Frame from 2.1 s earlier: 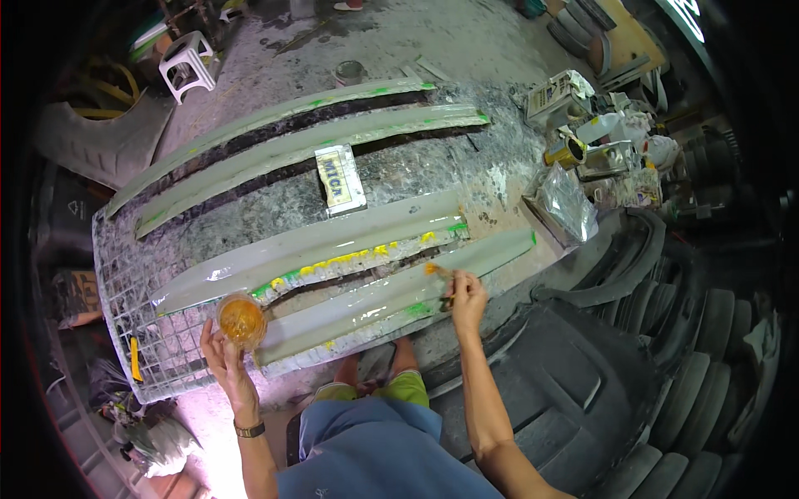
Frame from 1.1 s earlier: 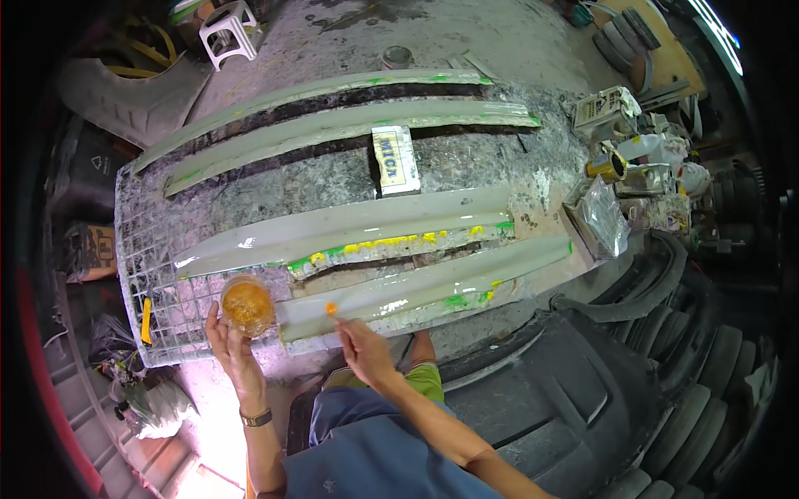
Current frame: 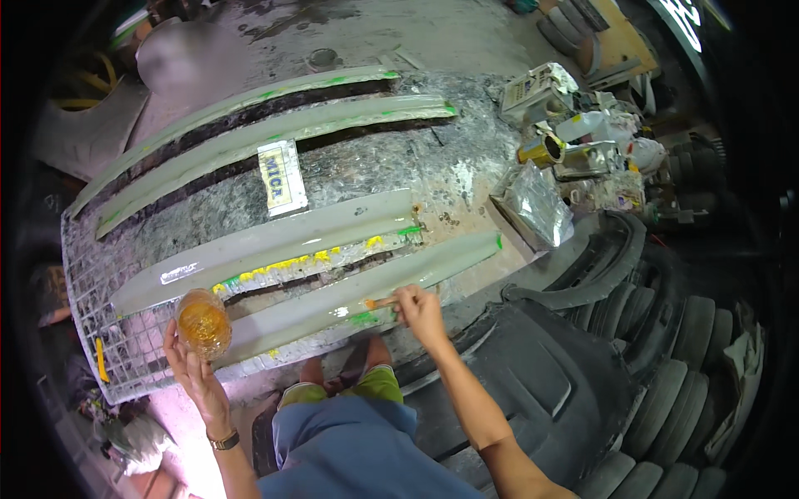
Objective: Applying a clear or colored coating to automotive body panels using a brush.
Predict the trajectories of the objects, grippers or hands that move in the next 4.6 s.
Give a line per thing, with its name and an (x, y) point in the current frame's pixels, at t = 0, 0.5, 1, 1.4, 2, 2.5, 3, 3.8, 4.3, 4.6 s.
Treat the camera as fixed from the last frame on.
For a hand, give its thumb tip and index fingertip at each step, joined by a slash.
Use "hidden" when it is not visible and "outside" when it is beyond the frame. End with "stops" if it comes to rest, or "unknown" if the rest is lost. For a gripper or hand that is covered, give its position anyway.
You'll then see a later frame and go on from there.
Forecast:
clear plastic cup of amber coating: (204, 323) (278, 352) (357, 323) (401, 293) (364, 279) (358, 296) (368, 299) (391, 289) (416, 281) (438, 272)
small paintbrush with orange bristles: (386, 302) (362, 303) (441, 290) (432, 302) (425, 303) (437, 297) (451, 286) (472, 270) (466, 275) (489, 264)
left hand: (188, 349)/(171, 320) (273, 383)/(240, 359) (359, 349)/(311, 330) (404, 320)/(362, 285) (358, 295)/(328, 258) (353, 314)/(323, 275) (366, 320)/(337, 276) (397, 308)/(366, 265) (421, 295)/(395, 256) (441, 281)/(421, 246)
right hand: (403, 291)/(398, 300) (373, 303)/(368, 299) (462, 296)/(456, 291) (437, 305)/(430, 300) (431, 306)/(430, 301) (434, 308)/(438, 301) (451, 290)/(448, 285) (476, 283)/(467, 276) (474, 274)/(462, 275) (489, 269)/(483, 263)

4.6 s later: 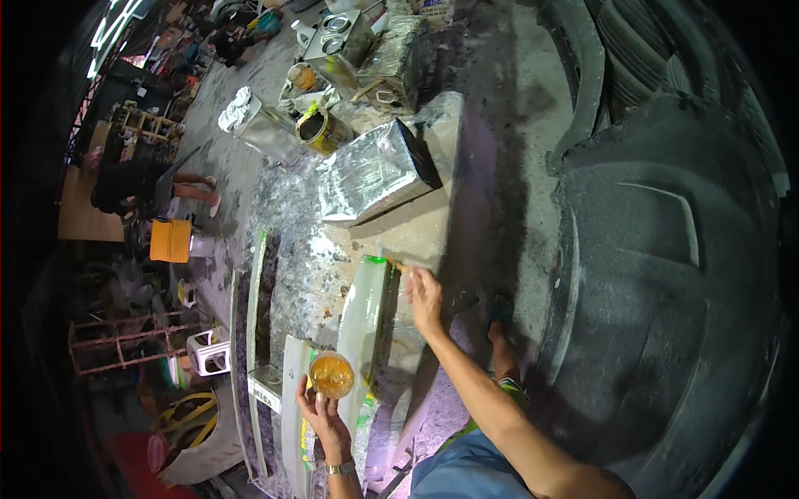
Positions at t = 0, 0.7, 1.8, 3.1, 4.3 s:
clear plastic cup of amber coating: (331, 374) (365, 328) (316, 353) (297, 395) (304, 393)
small paintbrush with orange bristles: (407, 271) (383, 329) (404, 259) (395, 334) (391, 344)
left hand: (319, 393)/(302, 376) (370, 347)/(331, 330) (305, 370)/(285, 356) (286, 416)/(272, 400) (294, 416)/(277, 397)
right hand: (409, 277)/(404, 276) (381, 324)/(381, 327) (412, 264)/(409, 260) (406, 343)/(401, 341) (394, 350)/(388, 345)

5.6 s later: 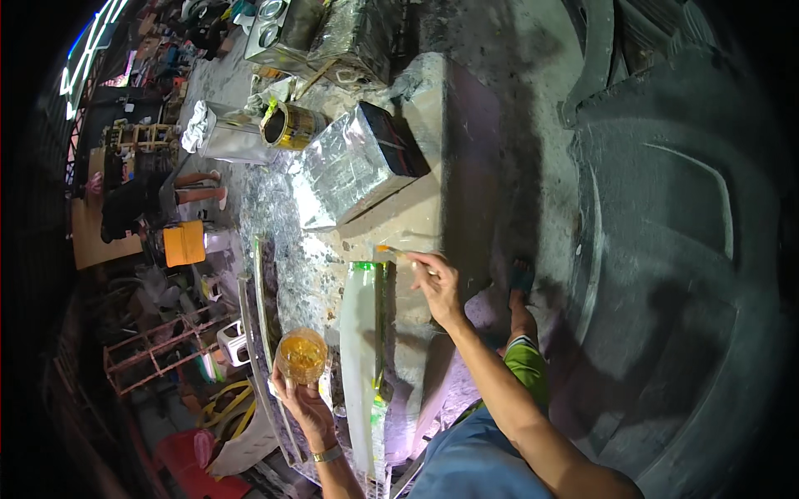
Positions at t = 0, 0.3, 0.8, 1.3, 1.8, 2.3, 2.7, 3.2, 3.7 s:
clear plastic cup of amber coating: (302, 356) (290, 371) (329, 466) (330, 455) (342, 437) (350, 403) (352, 398) (350, 430) (336, 432)
small paintbrush with orange bristles: (397, 252) (390, 326) (365, 391) (376, 303) (371, 343) (348, 413) (376, 347) (373, 387) (385, 271)
left hand: (288, 379)/(275, 359) (275, 394)/(267, 376) (324, 484)/(321, 473) (324, 476)/(326, 462) (342, 454)/(335, 446) (368, 417)/(337, 413) (365, 414)/(340, 415) (359, 443)/(342, 444) (340, 448)/(331, 444)
right hand: (412, 267)/(406, 260) (405, 326)/(403, 321) (370, 388)/(373, 385) (374, 298)/(381, 296) (375, 349)/(380, 342) (349, 415)/(344, 411) (374, 332)/(379, 335) (376, 388)/(375, 384) (386, 268)/(392, 267)

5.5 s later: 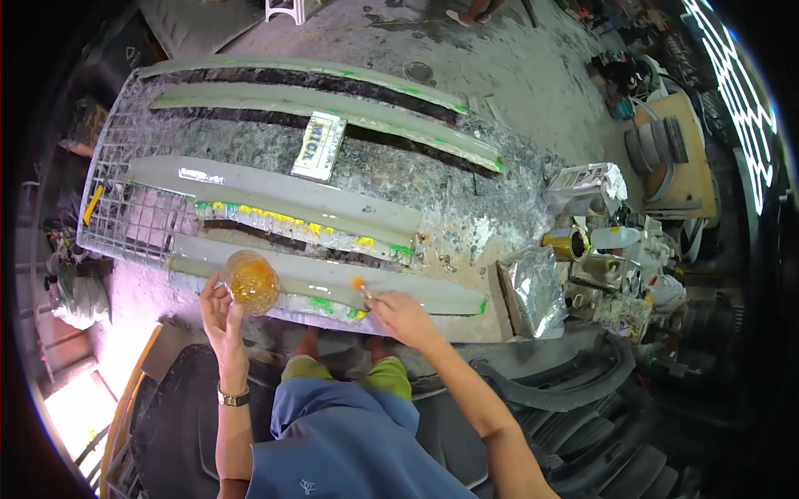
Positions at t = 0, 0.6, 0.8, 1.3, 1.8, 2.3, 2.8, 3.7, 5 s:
clear plastic cup of amber coating: (251, 282) (271, 331) (284, 340) (386, 333) (407, 332) (402, 325) (324, 362) (277, 290) (278, 259)
small paintbrush with orange bristles: (366, 292) (454, 303) (473, 305) (451, 361) (441, 349) (462, 320) (481, 301) (421, 303) (415, 291)
left hand: (237, 303)/(216, 275) (263, 356)/(237, 335) (278, 368)/(251, 346) (389, 364)/(334, 330) (409, 362)/(356, 327) (401, 350)/(355, 321) (326, 384)/(289, 368) (264, 315)/(237, 274) (257, 282)/(240, 237)
right hand: (379, 317)/(372, 304) (463, 317)/(461, 310) (481, 318)/(479, 311) (473, 373)/(469, 364) (442, 351)/(434, 345) (496, 313)/(484, 311) (485, 313)/(485, 307) (417, 307)/(417, 304) (426, 299)/(422, 295)

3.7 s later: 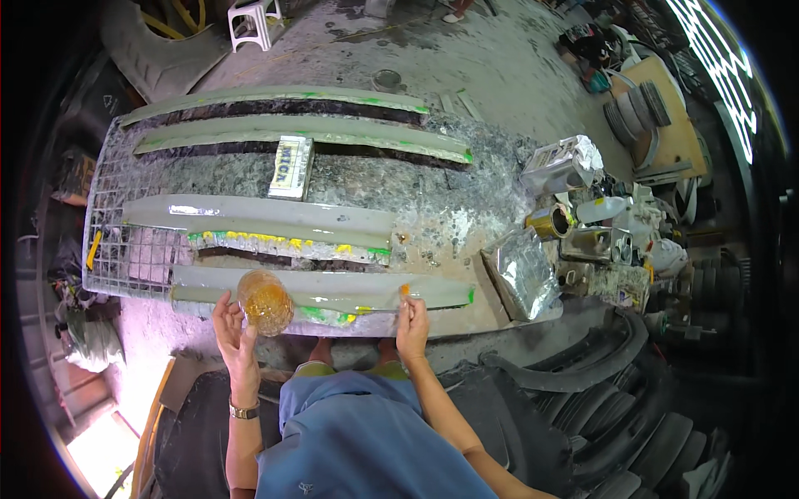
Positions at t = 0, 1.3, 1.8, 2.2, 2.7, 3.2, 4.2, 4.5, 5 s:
clear plastic cup of amber coating: (265, 302) (261, 273) (255, 277) (242, 274) (237, 272) (231, 290) (248, 284) (279, 290) (362, 335)
small paintbrush with orange bristles: (407, 299) (400, 288) (426, 291) (343, 290) (423, 279) (363, 288) (402, 291) (471, 282) (415, 307)
left hand: (254, 326)/(228, 292) (243, 296)/(225, 259) (240, 299)/(219, 264) (225, 296)/(208, 263) (221, 294)/(204, 261) (218, 309)/(201, 280) (236, 303)/(215, 272) (270, 312)/(242, 279) (360, 351)/(327, 334)
right hand: (403, 304)/(404, 301) (411, 295)/(407, 292) (426, 296)/(427, 295) (350, 295)/(350, 291) (429, 284)/(429, 284) (369, 298)/(367, 291) (412, 295)/(411, 293) (474, 286)/(475, 283) (431, 303)/(423, 302)

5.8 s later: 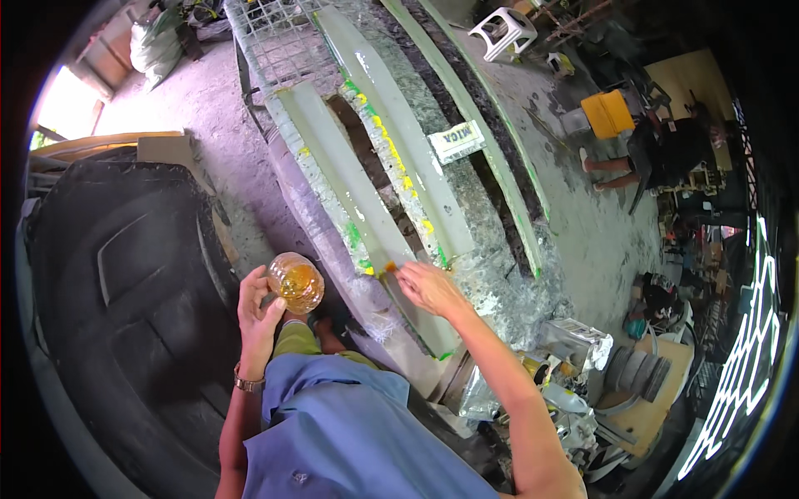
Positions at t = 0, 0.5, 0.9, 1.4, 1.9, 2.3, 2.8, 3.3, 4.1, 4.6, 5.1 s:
clear plastic cup of amber coating: (296, 283) (334, 309) (364, 322) (354, 293) (238, 208) (197, 186) (190, 174) (205, 159) (213, 158) (232, 179) (239, 184)
small paintbrush with orange bristles: (399, 272) (437, 332) (463, 370) (437, 324) (366, 215) (312, 125) (315, 89) (331, 120) (367, 178) (404, 239) (407, 254)
left hand: (283, 301)/(265, 268) (321, 324)/(305, 290) (356, 335)/(343, 301) (346, 305)/(328, 272) (226, 223)/(215, 201) (186, 200)/(179, 185) (178, 185)/(174, 172) (190, 171)/(187, 159) (196, 166)/(194, 152) (213, 188)/(211, 171) (221, 188)/(220, 172)
right hand: (403, 284)/(406, 281) (440, 343)/(442, 340) (463, 373)/(465, 369) (447, 324)/(444, 323) (361, 206)/(363, 207) (309, 117)/(312, 121) (321, 97)/(320, 91) (326, 115)/(332, 117) (365, 187)/(369, 184) (400, 247)/(404, 245) (400, 267)/(406, 263)

